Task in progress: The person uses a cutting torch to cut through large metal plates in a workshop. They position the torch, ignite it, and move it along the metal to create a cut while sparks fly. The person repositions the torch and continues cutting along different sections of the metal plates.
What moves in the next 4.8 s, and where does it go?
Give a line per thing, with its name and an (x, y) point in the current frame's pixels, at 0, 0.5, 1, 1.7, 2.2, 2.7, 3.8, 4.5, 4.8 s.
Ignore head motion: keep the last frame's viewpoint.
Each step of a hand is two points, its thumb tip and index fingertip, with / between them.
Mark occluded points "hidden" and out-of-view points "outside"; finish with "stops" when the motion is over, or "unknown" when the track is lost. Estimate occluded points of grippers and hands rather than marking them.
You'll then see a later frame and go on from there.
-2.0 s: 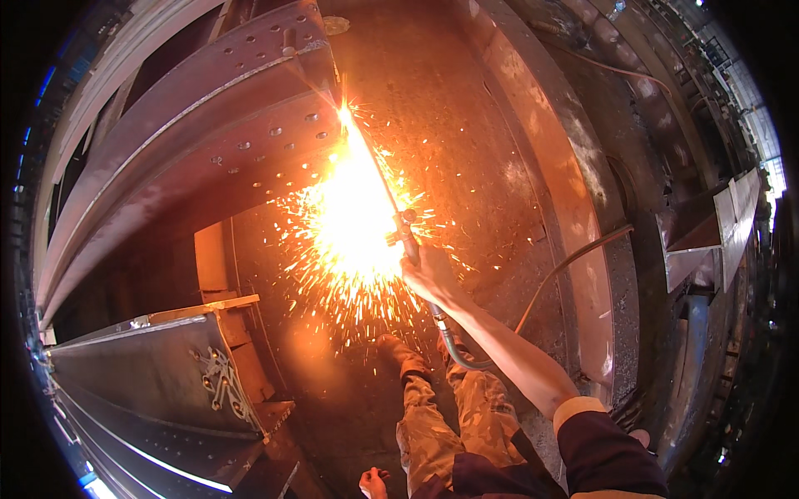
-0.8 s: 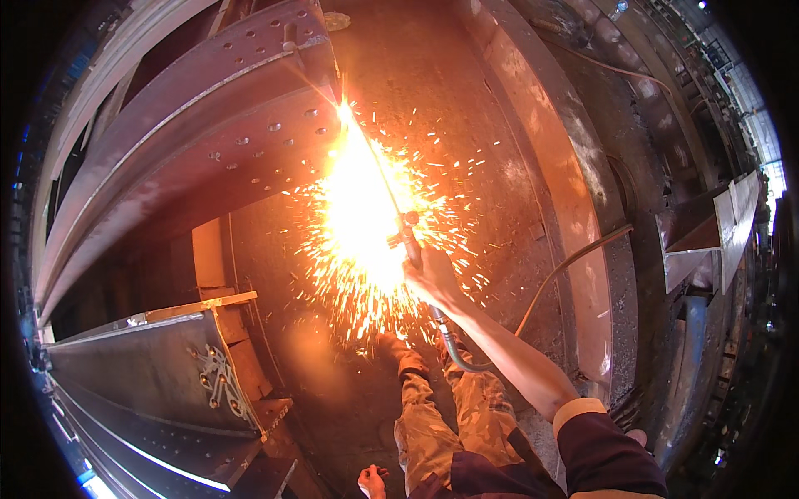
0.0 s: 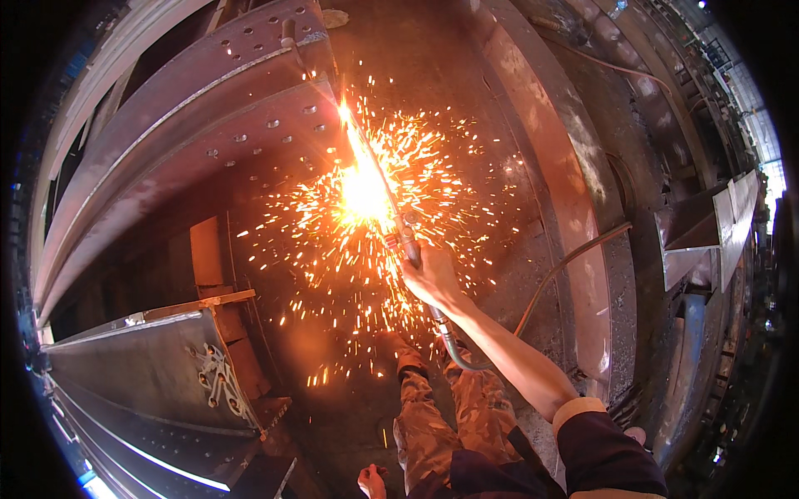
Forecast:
right hand: (406, 261)/(415, 267) (408, 265)/(417, 274) (408, 269)/(418, 278) (409, 269)/(416, 269) (407, 270)/(421, 279) (411, 271)/(421, 280) (412, 274)/(419, 272) (413, 275)/(425, 282) (413, 276)/(425, 285)

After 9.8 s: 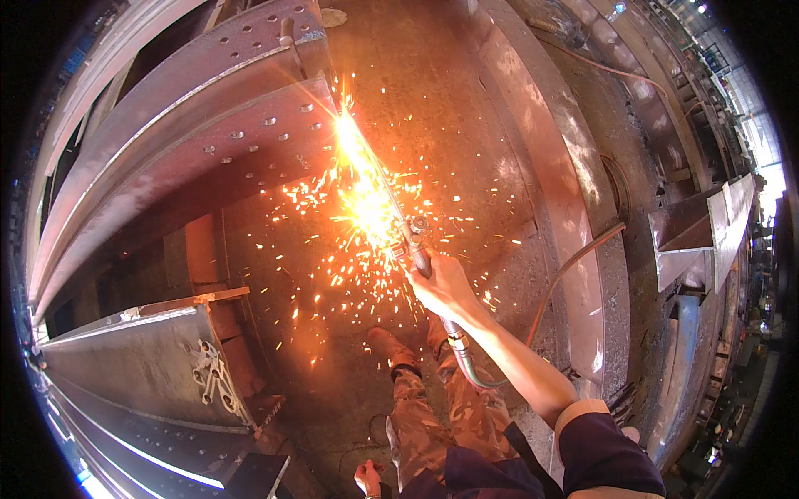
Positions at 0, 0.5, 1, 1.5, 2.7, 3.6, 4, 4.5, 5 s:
gas cutting torch: (407, 230) (407, 228) (408, 226) (409, 221) (407, 225) (422, 229) (413, 236) (582, 214) (719, 235)
left hand: (364, 460)/(370, 465) (364, 459)/(370, 464) (364, 458)/(370, 464) (364, 457)/(370, 462) (358, 463)/(360, 466) (351, 456)/(356, 460) (341, 450)/(345, 454) (331, 418)/(337, 423) (356, 358)/(354, 366)
right hand: (412, 271)/(427, 279) (413, 270)/(429, 282) (415, 270)/(430, 279) (421, 268)/(429, 271) (418, 269)/(430, 265) (428, 279)/(437, 269) (427, 278)/(434, 264) (569, 256)/(568, 246) (696, 249)/(699, 241)

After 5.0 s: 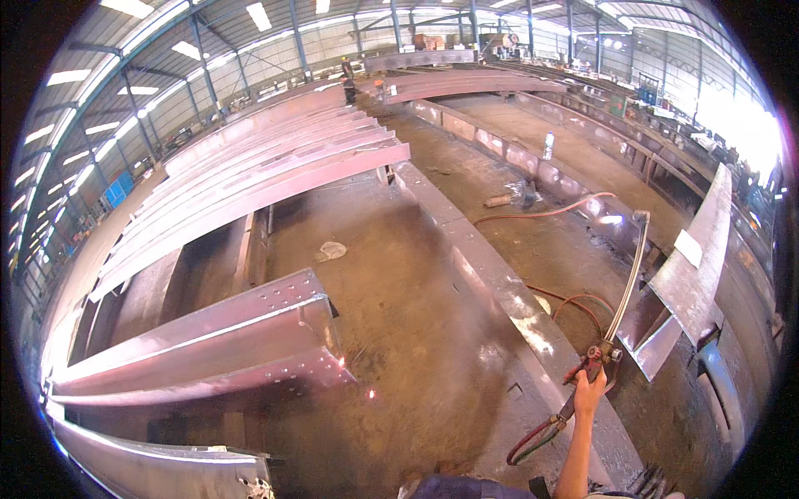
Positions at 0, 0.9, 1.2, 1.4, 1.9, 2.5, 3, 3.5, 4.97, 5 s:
gas cutting torch: (605, 344) (668, 322) (654, 288) (637, 236) (583, 157) (550, 129) (523, 134) (490, 121) (441, 110) (439, 109)
left hand: outside (354, 467)/(356, 471) (379, 433)/(380, 437) (391, 393)/(393, 397) (399, 374)/(406, 375) (356, 244)/(359, 248) (387, 182)/(389, 186) (382, 164)/(385, 167) (344, 116)/(346, 118) (342, 115)/(344, 118)
right hand: (581, 371)/(583, 363) (633, 336)/(641, 323) (626, 297)/(633, 287) (615, 242)/(622, 232) (567, 168)/(570, 162) (539, 135)/(546, 131) (512, 142)/(514, 140) (485, 126)/(486, 125) (433, 114)/(438, 116) (431, 113)/(436, 116)

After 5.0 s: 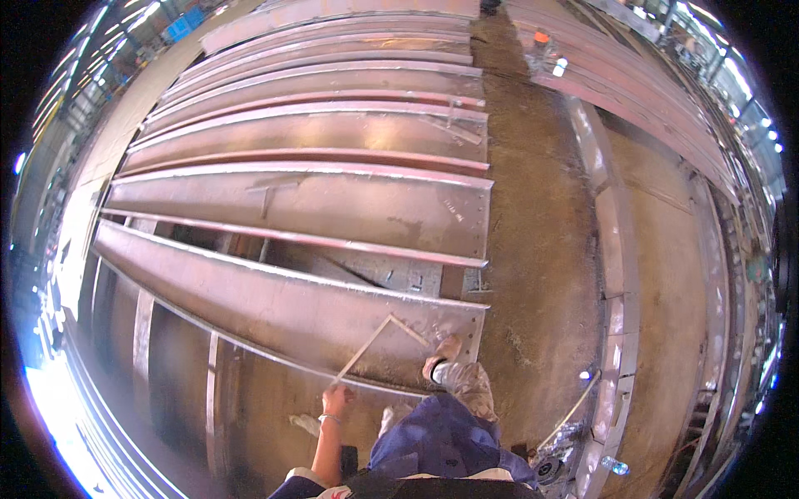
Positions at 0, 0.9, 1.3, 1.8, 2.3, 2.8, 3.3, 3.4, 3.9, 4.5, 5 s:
gas cutting torch: (549, 439) (474, 385) (440, 348) (429, 199) (432, 149) (391, 51) (382, 18) (378, 16) (348, 1) outside outside
red and green twin gas hose: (359, 151) (359, 151) (359, 151) (359, 151) (359, 151) (359, 151) (359, 151) (359, 151) (359, 151) (349, 146) (336, 162)
left hand: (342, 385)/(346, 390) (257, 264)/(259, 269) (258, 245)/(261, 250) (287, 155)/(288, 160) (315, 113)/(316, 116) (364, 57)/(363, 61) outside/(393, 5) outside outside outside outside
right hand: (523, 449)/(524, 455) (462, 376)/(467, 393) (424, 345)/(429, 362) (415, 202)/(426, 213) (416, 148)/(420, 156) (379, 53)/(382, 56) (374, 23)/(375, 25) (370, 21)/(371, 24) (340, 9)/(341, 17) (334, 89)/(327, 104) (327, 118)/(316, 133)

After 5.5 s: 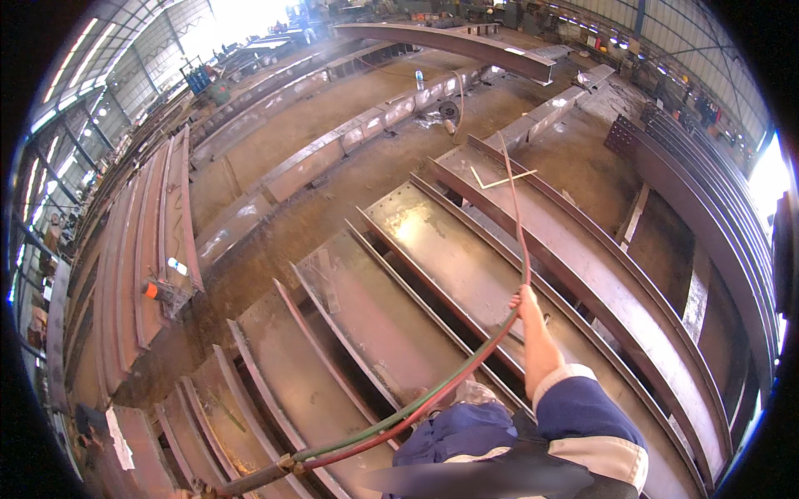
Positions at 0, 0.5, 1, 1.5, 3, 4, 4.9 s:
gas cutting torch: (237, 487) (288, 431) outside outside outside outside hidden
red and green twin gas hose: (522, 302) (605, 355) (602, 379) (591, 375) hidden hidden (644, 356)
left hand: (175, 492)/outside (186, 432)/(210, 442) outside outside unknown
right hand: (519, 287)/(520, 292) (613, 345)/(610, 354) (613, 365)/(613, 372) (604, 368)/(604, 372) unknown

